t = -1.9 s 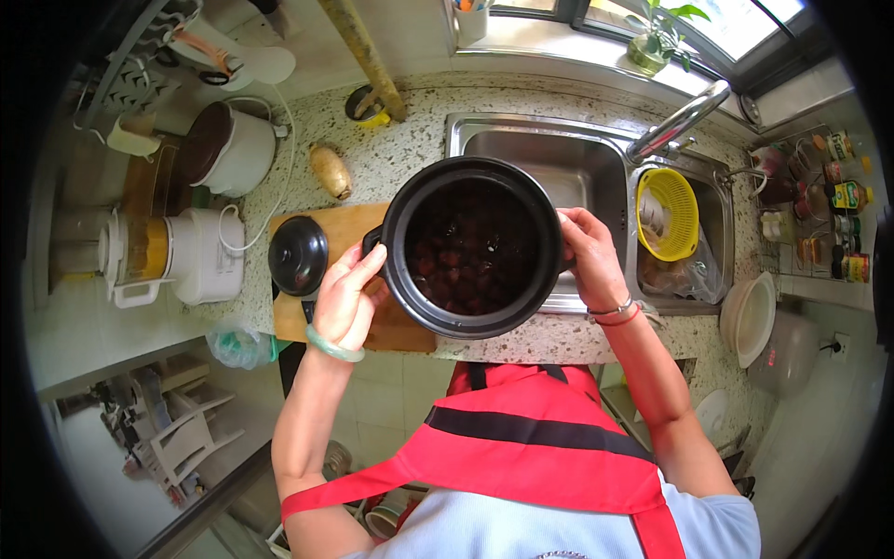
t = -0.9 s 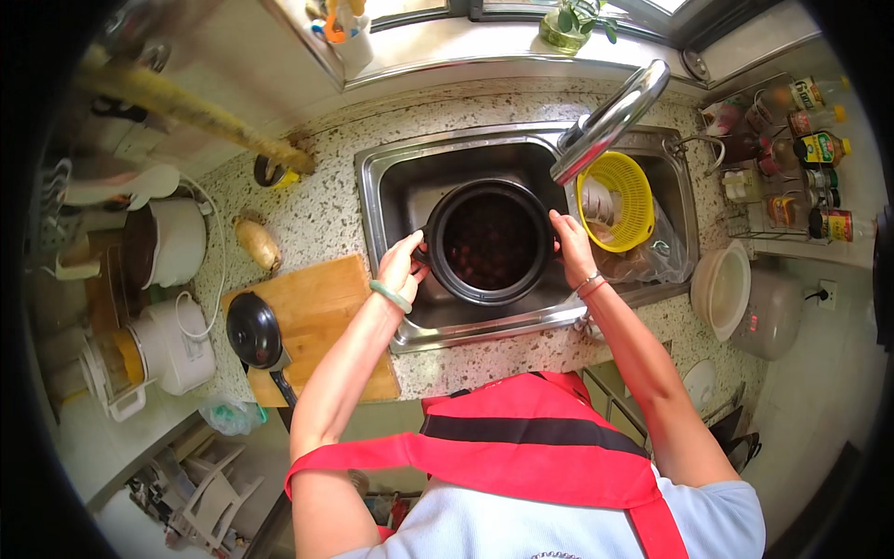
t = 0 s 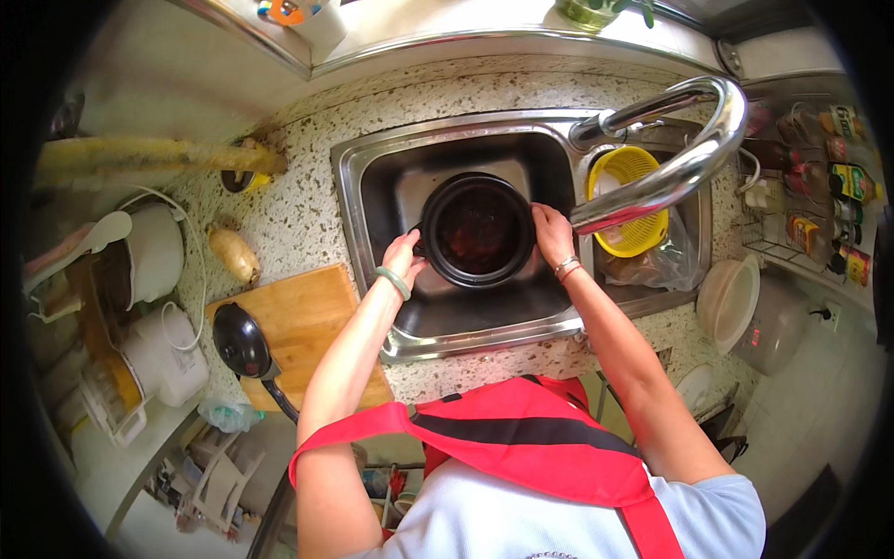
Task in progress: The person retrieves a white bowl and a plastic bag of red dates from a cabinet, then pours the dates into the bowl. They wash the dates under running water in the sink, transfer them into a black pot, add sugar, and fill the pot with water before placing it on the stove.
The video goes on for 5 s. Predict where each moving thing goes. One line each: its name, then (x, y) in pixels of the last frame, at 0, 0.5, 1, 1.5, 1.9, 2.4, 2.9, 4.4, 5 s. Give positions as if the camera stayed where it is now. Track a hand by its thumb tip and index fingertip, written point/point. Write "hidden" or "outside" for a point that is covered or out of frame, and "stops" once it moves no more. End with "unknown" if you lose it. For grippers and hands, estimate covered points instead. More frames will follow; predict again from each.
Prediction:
black clay pot: (476, 229) (478, 231) (478, 231) (478, 231) (478, 231) (478, 231) (478, 229) (297, 373) (304, 363)
chrome faucet lever: (640, 127) (660, 144) (662, 137) (668, 135) (668, 136) (654, 134) (639, 131) stops
left hand: (414, 229)/(420, 229) (419, 207)/(412, 197) unknown
right hand: (533, 205)/(534, 203) (650, 114)/(627, 138) (654, 112)/(634, 131) (657, 113)/(654, 122) (655, 114)/(651, 115) (607, 161)/(602, 151) (541, 213)/(530, 226) (368, 336)/(373, 340) (365, 343)/(371, 344)

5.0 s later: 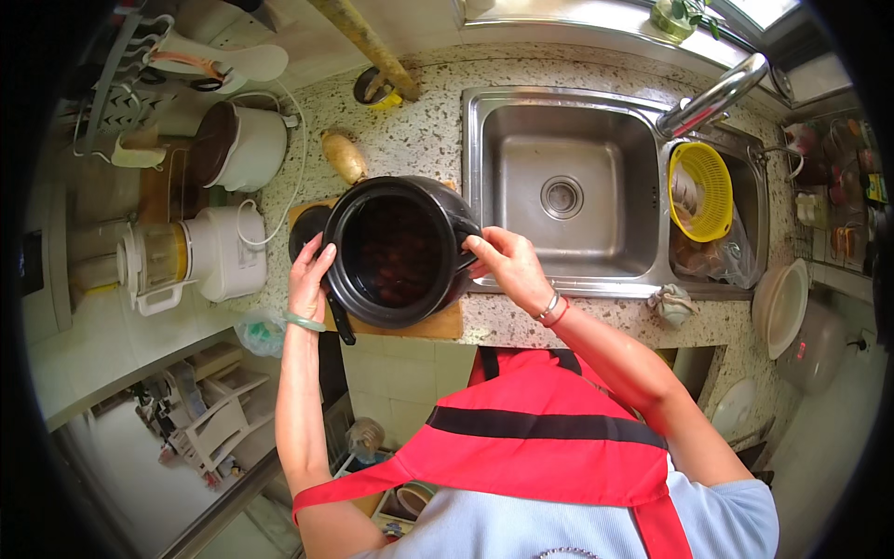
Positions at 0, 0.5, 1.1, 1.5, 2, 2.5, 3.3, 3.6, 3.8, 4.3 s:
pale green dishcloth: (672, 303) (638, 295) (584, 284) (466, 289) (442, 192) (415, 171) (508, 267) (451, 236) (430, 190) (420, 182)
left hand: (332, 248)/(326, 233) (344, 248)/(322, 228) (451, 271)/(426, 243) (458, 269)/(431, 241) (454, 284)/(432, 253) (455, 288)/(434, 256) (457, 275)/(434, 247) (452, 282)/(441, 255) stops
right hand: (470, 237)/(470, 248) (646, 299)/(654, 279) (589, 298)/(587, 284) (469, 292)/(479, 253) (443, 196)/(430, 174) (417, 165)/(407, 164) (501, 275)/(500, 253) (459, 244)/(462, 196) (438, 202)/(432, 166) (436, 198)/(427, 152)

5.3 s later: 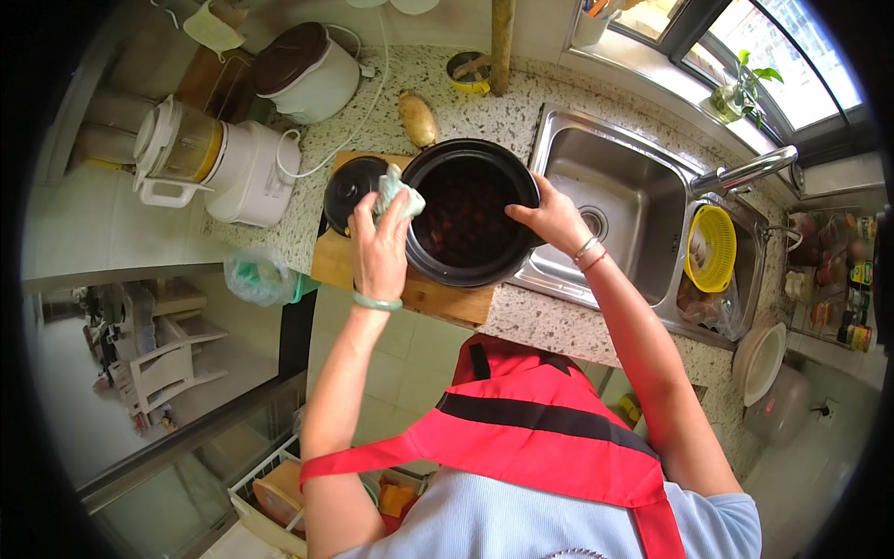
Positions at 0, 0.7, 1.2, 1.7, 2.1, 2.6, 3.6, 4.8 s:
black clay pot: (468, 212) (480, 220) (489, 223) (521, 249) (539, 288) (531, 306) (578, 351) outside
pale green dishcloth: (397, 194) (405, 260) (402, 264) hidden hidden hidden hidden (573, 511)
left hand: (404, 222)/(404, 193) (407, 267)/(410, 258) (412, 267)/(413, 258) (479, 291)/(490, 271) (474, 266)/(493, 252) (483, 280)/(510, 277) (521, 288)/(537, 277) (606, 534)/(587, 532)
right hand: (511, 209)/(528, 171) (551, 226)/(546, 205) (541, 224)/(539, 211) (586, 244)/(575, 229) (611, 288)/(600, 254) (610, 324)/(599, 288) (610, 409)/(612, 391) outside

